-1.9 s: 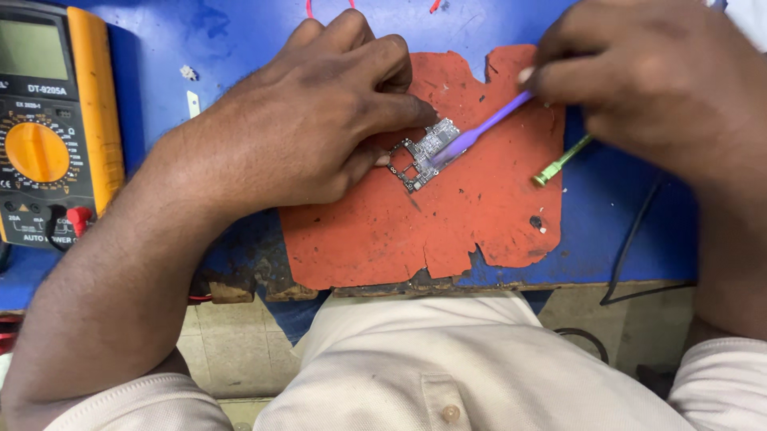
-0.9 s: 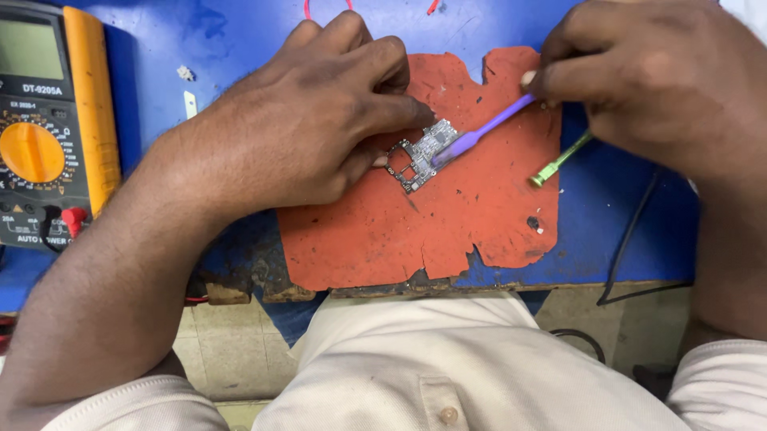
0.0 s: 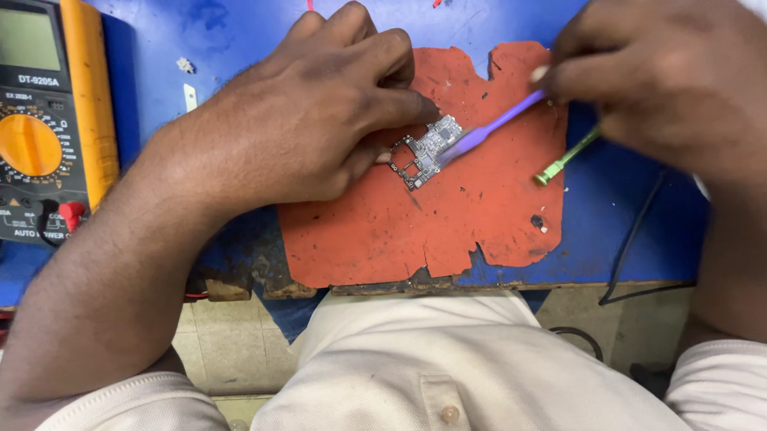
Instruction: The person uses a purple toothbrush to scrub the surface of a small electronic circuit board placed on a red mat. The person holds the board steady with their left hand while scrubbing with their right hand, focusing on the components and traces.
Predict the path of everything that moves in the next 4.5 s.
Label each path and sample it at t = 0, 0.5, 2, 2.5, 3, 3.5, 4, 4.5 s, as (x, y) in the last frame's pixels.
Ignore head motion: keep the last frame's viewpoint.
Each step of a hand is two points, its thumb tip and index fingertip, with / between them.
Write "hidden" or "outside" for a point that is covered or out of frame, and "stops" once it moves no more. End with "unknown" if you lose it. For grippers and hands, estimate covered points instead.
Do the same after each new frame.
purple toothbrush: (500, 121) (464, 158) (463, 118) (450, 139) (500, 102) (476, 129) (471, 127) (517, 90)
small circuit board: (427, 152) (428, 153) (427, 152) (424, 152) (429, 154) (433, 149) (454, 128) (452, 125)
left hand: (387, 153)/(428, 120) (384, 158)/(426, 125) (380, 153)/(421, 120) (390, 148)/(427, 125) (386, 143)/(432, 127) (388, 142)/(428, 124) (400, 158)/(425, 134) (423, 176)/(466, 80)
right hand: (589, 91)/(546, 81) (558, 153)/(521, 137) (526, 98)/(527, 85) (505, 114)/(519, 100) (555, 69)/(561, 56) (548, 91)/(542, 92) (533, 89)/(534, 88) (568, 41)/(571, 37)

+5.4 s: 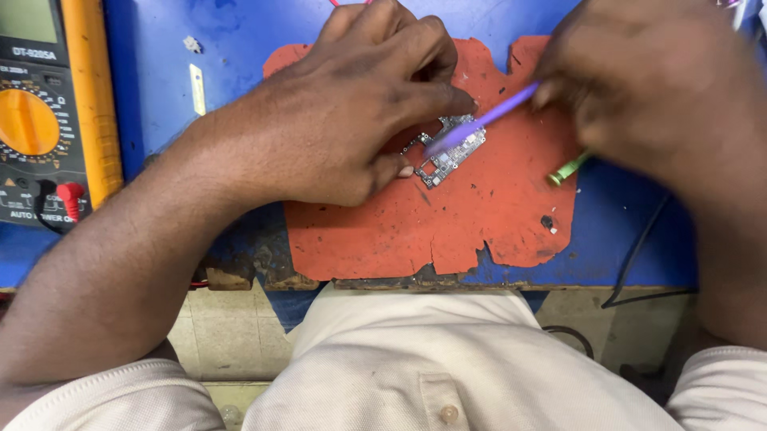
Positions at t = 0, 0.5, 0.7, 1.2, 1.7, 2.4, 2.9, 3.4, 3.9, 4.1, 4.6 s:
purple toothbrush: (489, 117) (474, 128) (510, 91) (499, 109) (476, 143) (490, 139) (487, 126) (511, 96) (487, 117) (476, 125) (508, 98)
left hand: (403, 164)/(466, 111) (399, 162)/(463, 108) (400, 162)/(459, 102) (397, 166)/(466, 112) (399, 165)/(467, 114) (403, 162)/(462, 115) (397, 161)/(464, 116) (400, 164)/(467, 112) (403, 159)/(468, 101) (401, 160)/(474, 95) (396, 162)/(464, 111)
right hand: (566, 84)/(564, 84) (552, 104)/(548, 106) (562, 83)/(554, 90) (584, 83)/(573, 78) (561, 122)/(546, 119) (575, 118)/(554, 110) (571, 95)/(560, 91) (568, 70)/(565, 67) (577, 88)/(559, 91) (556, 104)/(553, 105) (567, 71)/(571, 73)

